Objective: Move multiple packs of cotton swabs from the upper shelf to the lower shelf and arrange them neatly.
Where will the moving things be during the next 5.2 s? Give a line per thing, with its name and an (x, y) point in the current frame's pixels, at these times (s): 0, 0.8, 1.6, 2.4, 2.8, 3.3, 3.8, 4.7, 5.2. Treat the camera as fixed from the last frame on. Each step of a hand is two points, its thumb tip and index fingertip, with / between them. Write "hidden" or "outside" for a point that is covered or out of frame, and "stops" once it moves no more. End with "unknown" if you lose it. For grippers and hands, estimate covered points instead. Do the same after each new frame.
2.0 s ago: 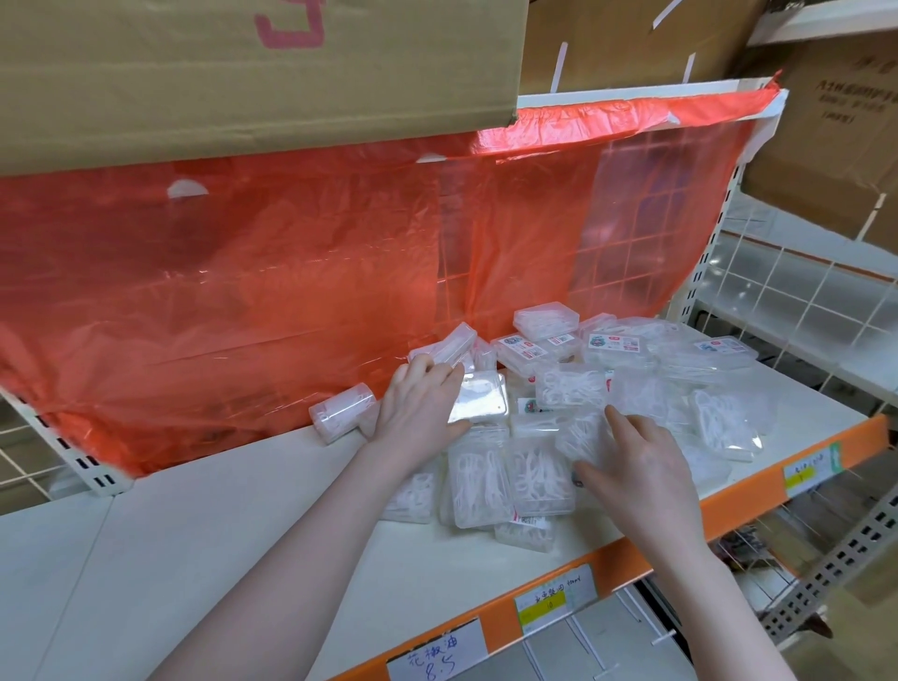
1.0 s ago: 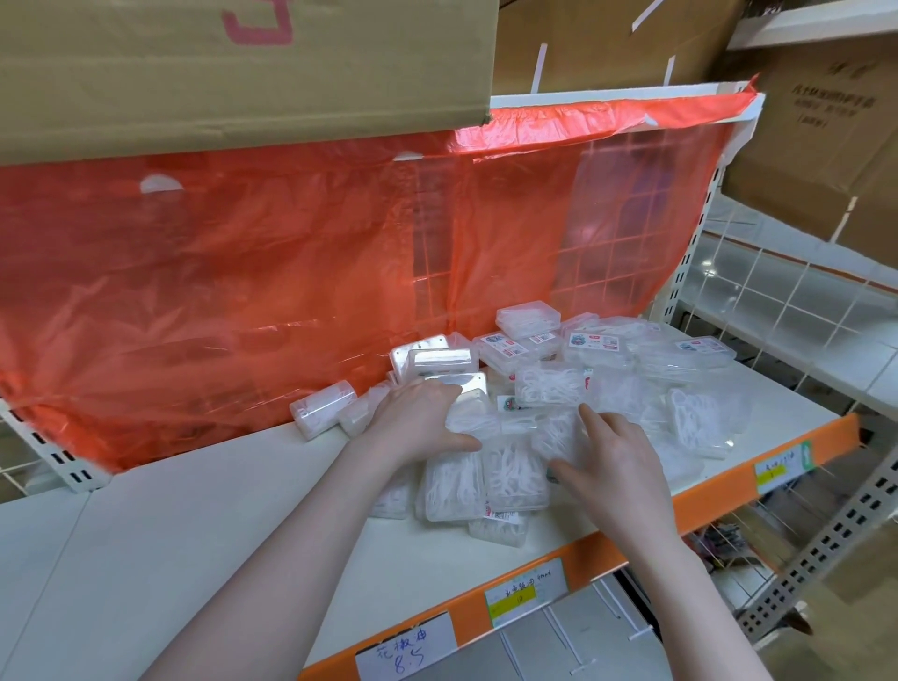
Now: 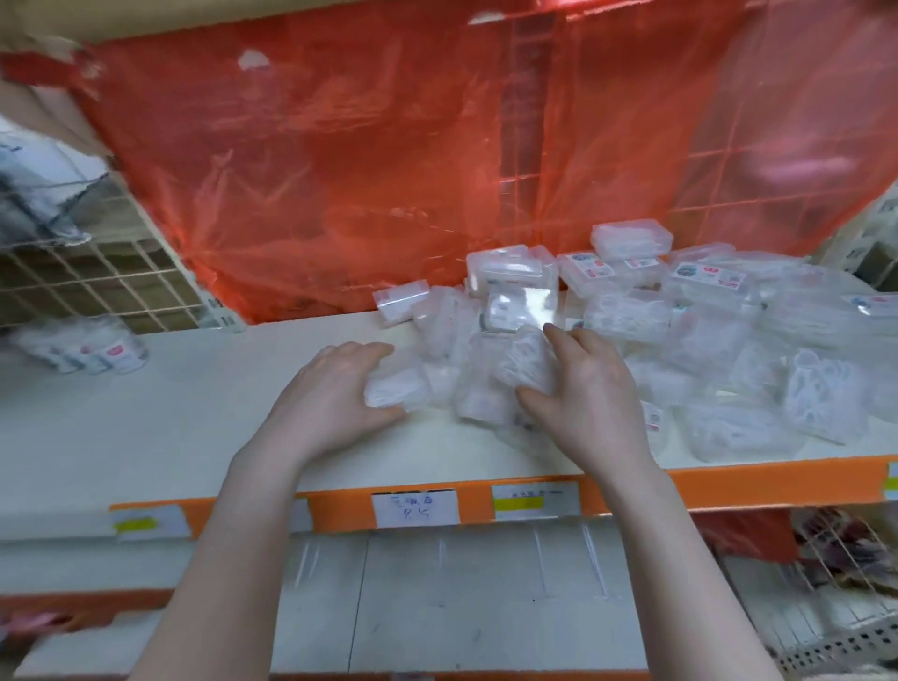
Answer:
clear plastic swab box: (526, 362) outside outside outside outside outside outside outside outside
clear plastic swab box: (397, 389) outside outside outside outside outside outside outside outside
left hand: (408, 408)/(393, 340) outside outside outside outside outside outside outside outside
right hand: (527, 388)/(546, 323) outside outside outside outside outside outside outside outside

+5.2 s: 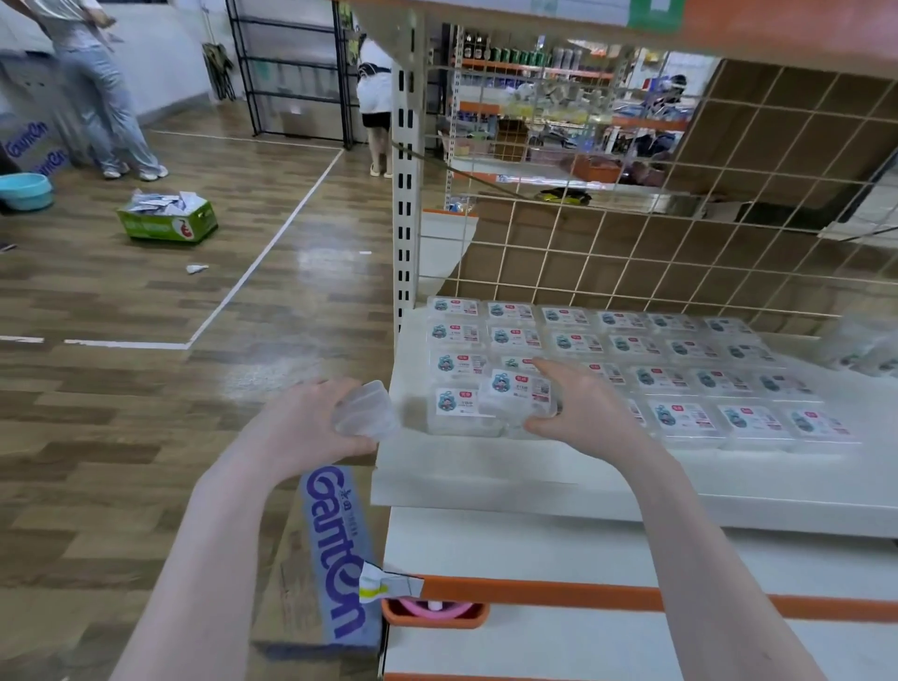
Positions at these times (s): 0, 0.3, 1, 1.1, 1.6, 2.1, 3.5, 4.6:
clear plastic swab box: (516, 395) (516, 395) (468, 443) (468, 443) (458, 446) stops
clear plastic swab box: (366, 413) (358, 414) (357, 428) (352, 428) (344, 433) (354, 460) (587, 441) (558, 383)
left hand: (381, 436)/(364, 368) (374, 436)/(359, 370) (369, 454)/(355, 386) (365, 453)/(351, 383) (356, 459)/(344, 380) (359, 493)/(365, 402) (598, 460)/(588, 389) (559, 363)/(560, 345)
right hand: (523, 417)/(530, 353) (514, 412)/(517, 354) (469, 467)/(465, 396) (468, 469)/(465, 398) (462, 455)/(457, 422) (514, 474)/(519, 445) (684, 421)/(684, 401) (675, 422)/(678, 410)

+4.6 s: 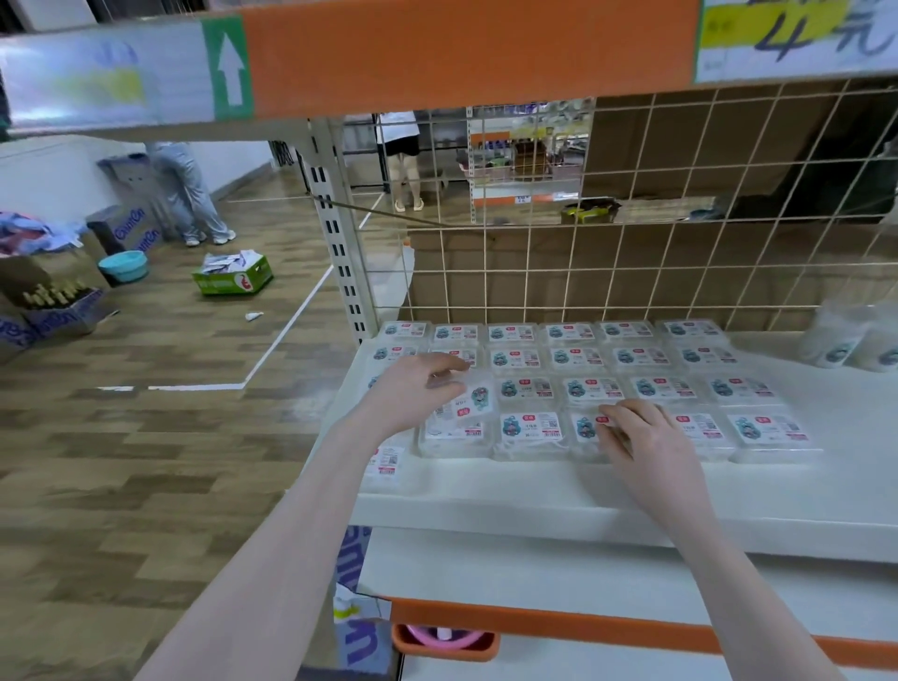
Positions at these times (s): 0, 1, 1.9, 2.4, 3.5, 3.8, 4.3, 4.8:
clear plastic swab box: (464, 400) (456, 402) (454, 417) (465, 441) (453, 469) stops
left hand: (459, 380)/(469, 363) (467, 431)/(469, 362) (443, 436)/(463, 374) (461, 460)/(470, 402) (458, 486)/(461, 431) (456, 481)/(461, 434) (519, 445)/(518, 406) (828, 509)/(804, 433)
right hand: (603, 433)/(606, 421) (604, 434)/(606, 421) (604, 434)/(606, 419) (605, 431)/(606, 418) (606, 431)/(609, 421) (606, 429)/(610, 422) (687, 488)/(705, 476) outside

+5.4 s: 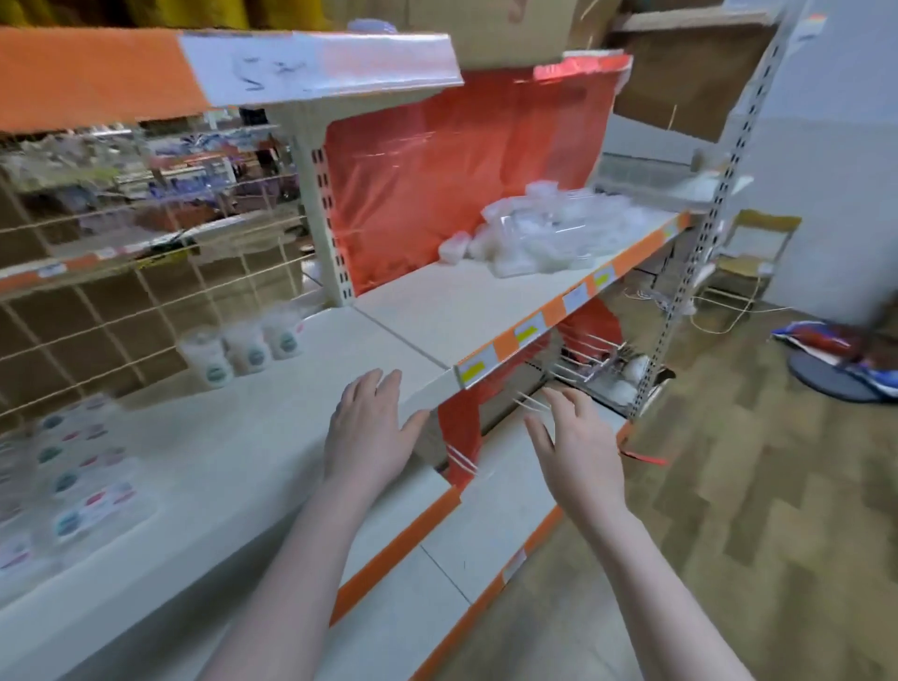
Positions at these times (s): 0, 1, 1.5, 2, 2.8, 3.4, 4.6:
clear plastic swab box: hidden (547, 254) (547, 254) (538, 253) (585, 231) (641, 234) (644, 235)
left hand: (422, 401)/(394, 361) (502, 262)/(479, 248) (518, 262)/(490, 254) (510, 256)/(482, 248) (544, 240)/(522, 230) (602, 230)/(580, 216) (594, 240)/(573, 231)
right hand: (532, 418)/(548, 398) (560, 257)/(566, 250) (551, 244)/(561, 252) (544, 248)/(540, 242) (595, 230)/(594, 207) (646, 237)/(651, 219) (650, 232)/(652, 217)

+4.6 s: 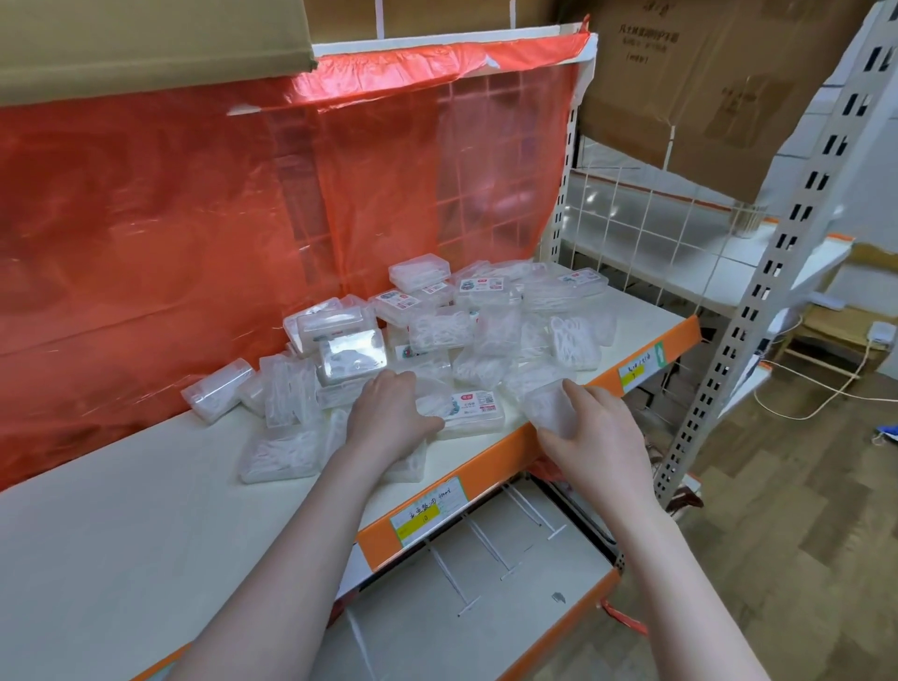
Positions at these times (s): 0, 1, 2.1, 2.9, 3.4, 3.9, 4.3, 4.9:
clear plastic swab box: (549, 407) (198, 530) hidden hidden hidden hidden hidden hidden
clear plastic swab box: (428, 399) (3, 653) hidden hidden hidden hidden hidden hidden
left hand: (442, 412)/(416, 382) (31, 676)/outside unknown
right hand: (544, 420)/(564, 377) (192, 561)/(209, 491) unknown

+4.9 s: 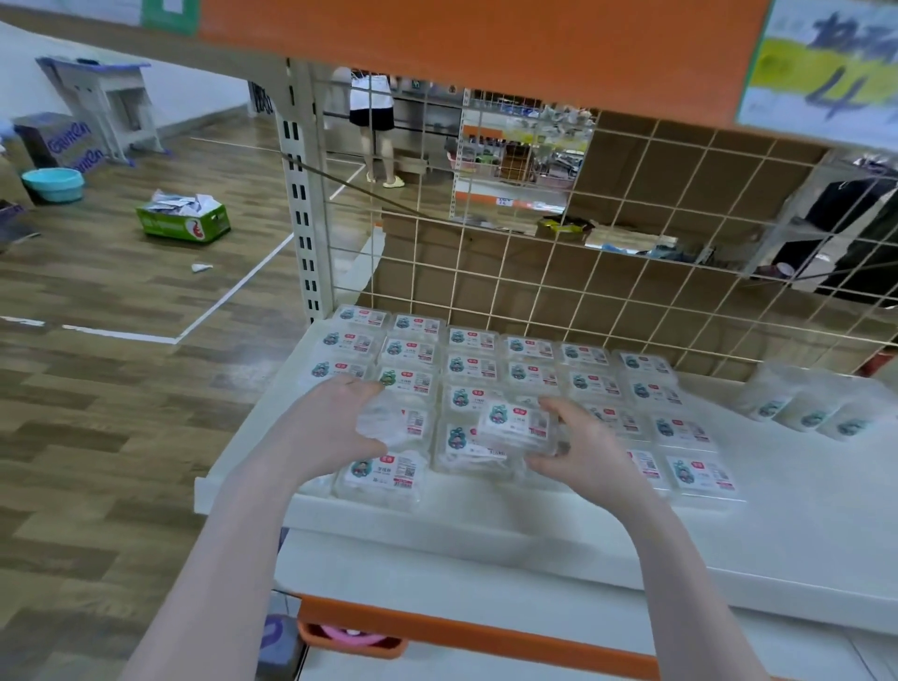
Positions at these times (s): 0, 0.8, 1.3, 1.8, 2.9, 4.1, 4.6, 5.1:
clear plastic swab box: (518, 425) (487, 470) (476, 484) (470, 488) stops
clear plastic swab box: (383, 420) (385, 427) (384, 429) (380, 432) (429, 460) (572, 466) (556, 430) (555, 423)
left hand: (387, 436)/(389, 368) (390, 446)/(388, 378) (393, 451)/(389, 382) (384, 457)/(386, 385) (437, 481)/(444, 402) (570, 488)/(581, 417) (559, 410)/(562, 386) (566, 449)/(554, 384)
right hand: (524, 453)/(534, 392) (482, 492)/(483, 419) (465, 515)/(466, 437) (474, 506)/(477, 458) (571, 488)/(579, 465) (665, 474)/(660, 470) stops

